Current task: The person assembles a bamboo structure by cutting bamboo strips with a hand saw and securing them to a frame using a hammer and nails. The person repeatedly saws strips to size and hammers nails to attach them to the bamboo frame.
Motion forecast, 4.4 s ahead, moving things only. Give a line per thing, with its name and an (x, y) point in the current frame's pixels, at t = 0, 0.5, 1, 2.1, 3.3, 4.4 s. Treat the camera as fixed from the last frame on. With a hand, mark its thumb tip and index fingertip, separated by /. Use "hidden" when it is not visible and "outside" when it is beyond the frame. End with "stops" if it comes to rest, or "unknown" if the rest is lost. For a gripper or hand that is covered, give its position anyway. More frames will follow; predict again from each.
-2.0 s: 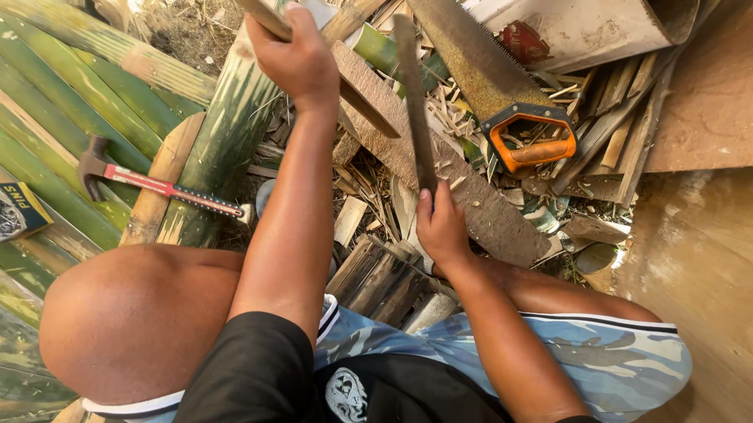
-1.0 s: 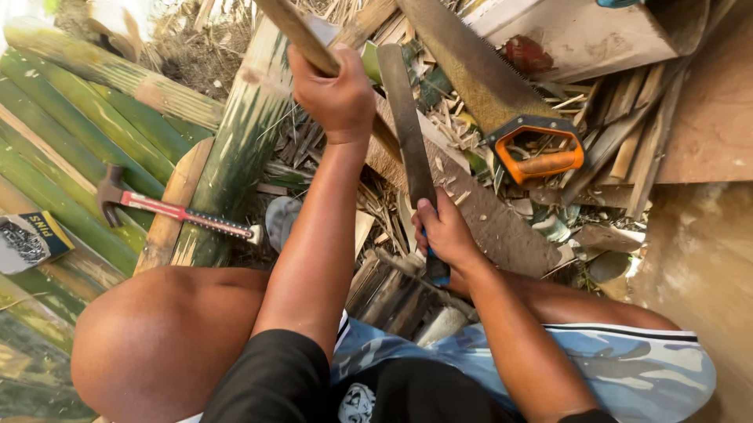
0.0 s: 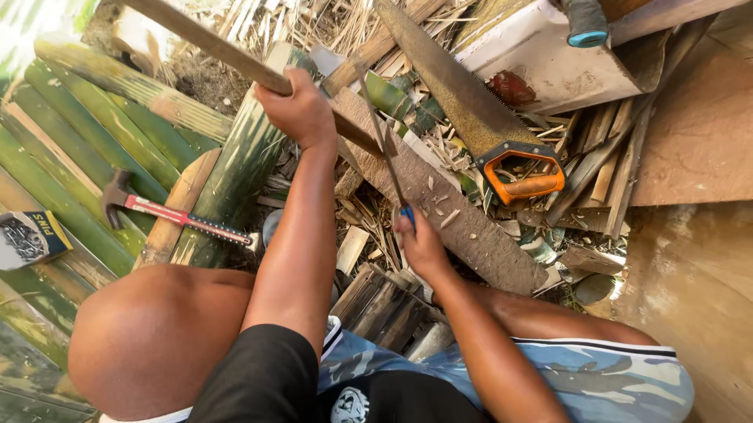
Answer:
tan bamboo strip with tapered ends: (259, 73) (271, 72) (273, 77) (262, 73) (336, 56) (337, 61)
machete with blue handle: (392, 170) (384, 172) (406, 175) (383, 174) (413, 154) (387, 166)
left hand: (293, 70)/(285, 74) (301, 71)/(295, 82) (300, 71)/(293, 79) (292, 68)/(281, 77) (368, 78)/(340, 59) (369, 82)/(347, 64)
right hand: (400, 213)/(402, 197) (395, 207)/(401, 211) (392, 216)/(397, 218) (388, 214)/(398, 220) (406, 218)/(411, 201) (389, 207)/(398, 210)

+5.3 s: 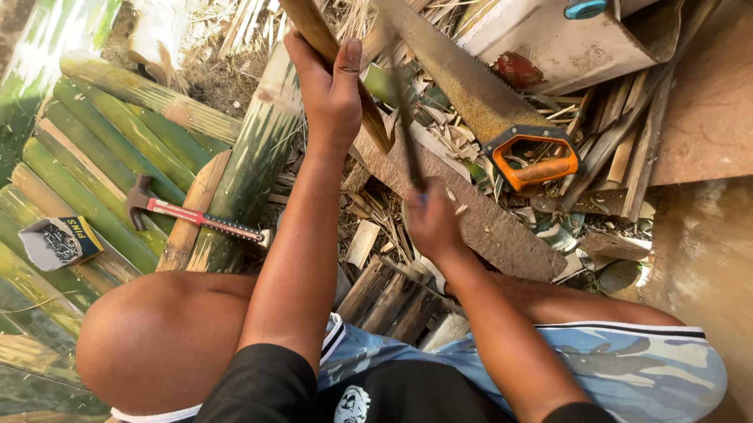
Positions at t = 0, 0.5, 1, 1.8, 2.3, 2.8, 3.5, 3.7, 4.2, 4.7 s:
tan bamboo strip with tapered ends: (324, 45) (305, 46) (301, 45) (286, 53) (264, 56) (228, 77) (262, 154) (255, 146) (282, 148) (307, 157)
machete with blue handle: (411, 147) (436, 119) (408, 129) (440, 129) (408, 161) (404, 164) (408, 161) (431, 148) (421, 131) (415, 161)
left hand: (352, 43)/(323, 26) (342, 48)/(313, 43) (346, 54)/(315, 47) (325, 55)/(278, 49) (307, 52)/(270, 52) (279, 76)/(266, 84) (320, 137)/(281, 100) (319, 133)/(291, 117) (331, 129)/(304, 117) (323, 130)/(328, 131)
right hand: (407, 196)/(415, 198) (421, 186)/(423, 186) (404, 181)/(414, 185) (422, 189)/(423, 188) (415, 193)/(424, 195) (411, 205)/(424, 209) (410, 210)/(420, 218) (429, 201)/(439, 200) (421, 165)/(434, 161) (418, 191)/(423, 200)

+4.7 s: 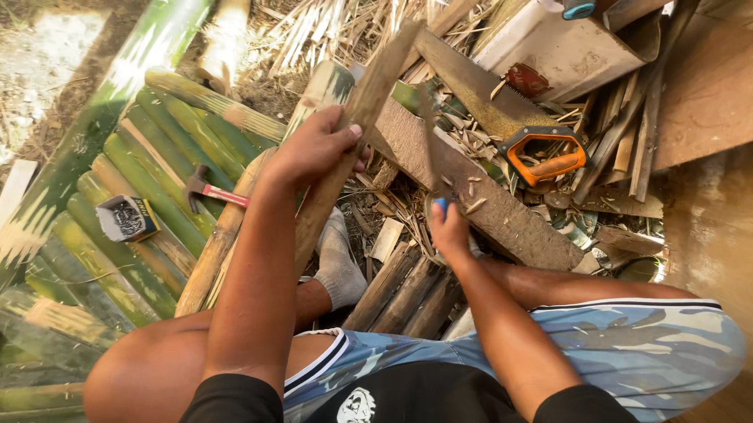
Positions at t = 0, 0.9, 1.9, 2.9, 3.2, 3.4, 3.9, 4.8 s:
tan bamboo strip with tapered ends: (341, 153) (392, 157) (243, 39) (18, 240) (59, 208) hidden hidden hidden
machete with blue handle: (433, 170) (477, 74) (436, 106) (298, 142) stops
claw hammer with red handle: (238, 200) (238, 200) (238, 200) (238, 200) (213, 204) (229, 190) (234, 228) (253, 211)
left hand: (358, 129)/(361, 132) (398, 170)/(386, 184) (207, 29)/(210, 24) (9, 248)/(21, 238) (48, 231)/(61, 227) (127, 264)/(134, 262) (238, 322)/(236, 318) (275, 308)/(272, 298)
right hand: (433, 201)/(439, 211) (478, 125)/(483, 132) (453, 132)/(467, 137) (233, 166)/(231, 164) (190, 215)/(179, 197) (209, 206)/(201, 190) (211, 251)/(207, 239) (228, 235)/(230, 225)

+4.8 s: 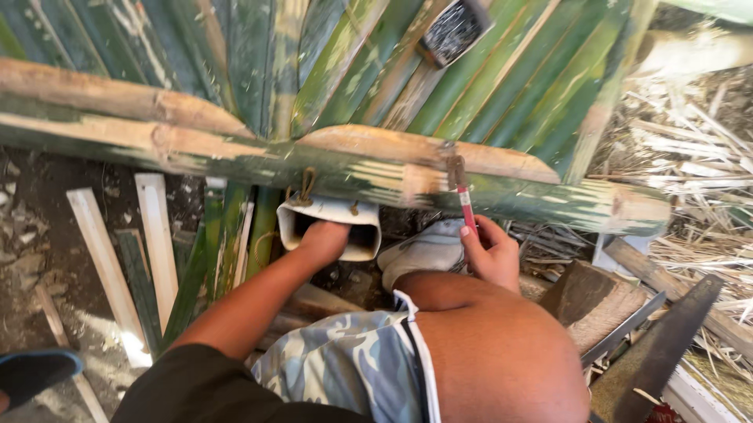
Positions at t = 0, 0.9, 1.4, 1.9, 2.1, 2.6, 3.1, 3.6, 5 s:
claw hammer with red handle: (467, 211) (482, 178) (482, 178) (482, 178) (482, 178) (482, 178) (482, 178) (482, 178) (587, 57)
left hand: (340, 233)/(347, 221) outside outside outside outside outside outside outside outside
right hand: (463, 226)/(467, 216) (545, 6)/outside outside outside outside outside outside (582, 32)/outside (587, 68)/(584, 79)

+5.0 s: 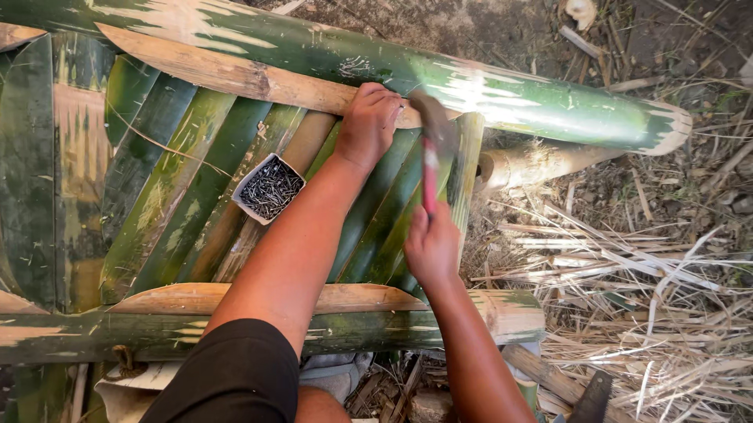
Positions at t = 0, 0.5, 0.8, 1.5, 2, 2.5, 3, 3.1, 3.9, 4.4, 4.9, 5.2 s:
tan bamboo strip with tapered ends: (282, 86) (276, 94) (279, 90) (275, 89) (281, 90) (276, 89) (278, 96) (274, 104) (284, 87) (290, 76) stops
claw hammer with red handle: (429, 182) (437, 192) (432, 185) (432, 195) (467, 191) (445, 184) (438, 165) (422, 171) (321, 358) (335, 342) (359, 257) (330, 127)
left hand: (397, 112)/(400, 108) (385, 111)/(396, 103) (379, 108)/(389, 93) (377, 104)/(382, 87) (375, 100)/(379, 86) (373, 109)/(377, 91) (370, 116)/(375, 99) (374, 122)/(379, 104) (231, 396)/(234, 385) (226, 382)/(232, 367) (165, 174)/(167, 171) (136, 63)/(137, 53)
right hand: (419, 212)/(423, 216) (424, 211)/(425, 214) (420, 209)/(423, 207) (429, 224)/(433, 215) (450, 204)/(452, 201) (443, 195)/(449, 182) (427, 192)/(436, 199) (419, 199)/(428, 209) (305, 402)/(321, 404) (316, 383)/(330, 384) (325, 297)/(339, 301) (288, 168)/(305, 159)

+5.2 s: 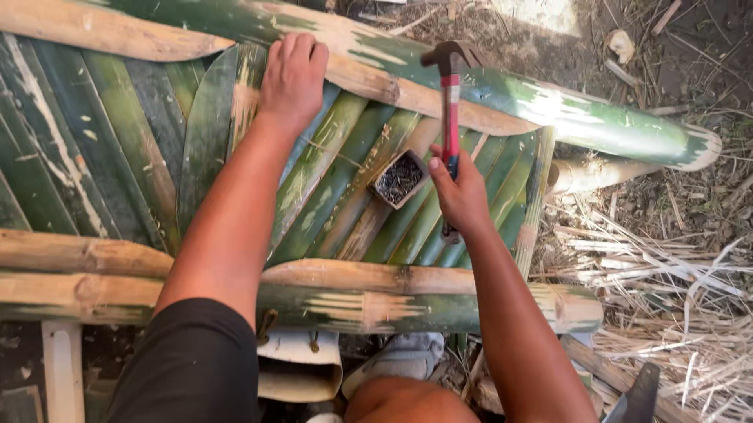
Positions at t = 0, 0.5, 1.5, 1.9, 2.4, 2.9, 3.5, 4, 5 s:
claw hammer with red handle: (451, 135) (415, 123) (393, 115) (398, 124) (396, 127) (389, 120) (401, 131) (387, 113) (379, 90)
left hand: (316, 65)/(318, 58) (307, 65)/(306, 34) (317, 41)/(315, 30) (319, 53)/(320, 43) (323, 54)/(323, 30) (324, 56)/(328, 47) (320, 62)/(325, 53) (320, 61)/(324, 53) (302, 54)/(305, 39)
right hand: (431, 162)/(438, 158) (403, 142)/(410, 142) (389, 129)/(399, 143) (394, 140)/(399, 143) (390, 146)/(400, 150) (391, 139)/(393, 145) (386, 138)/(388, 142) (393, 135)/(402, 138) (385, 116)/(397, 123)

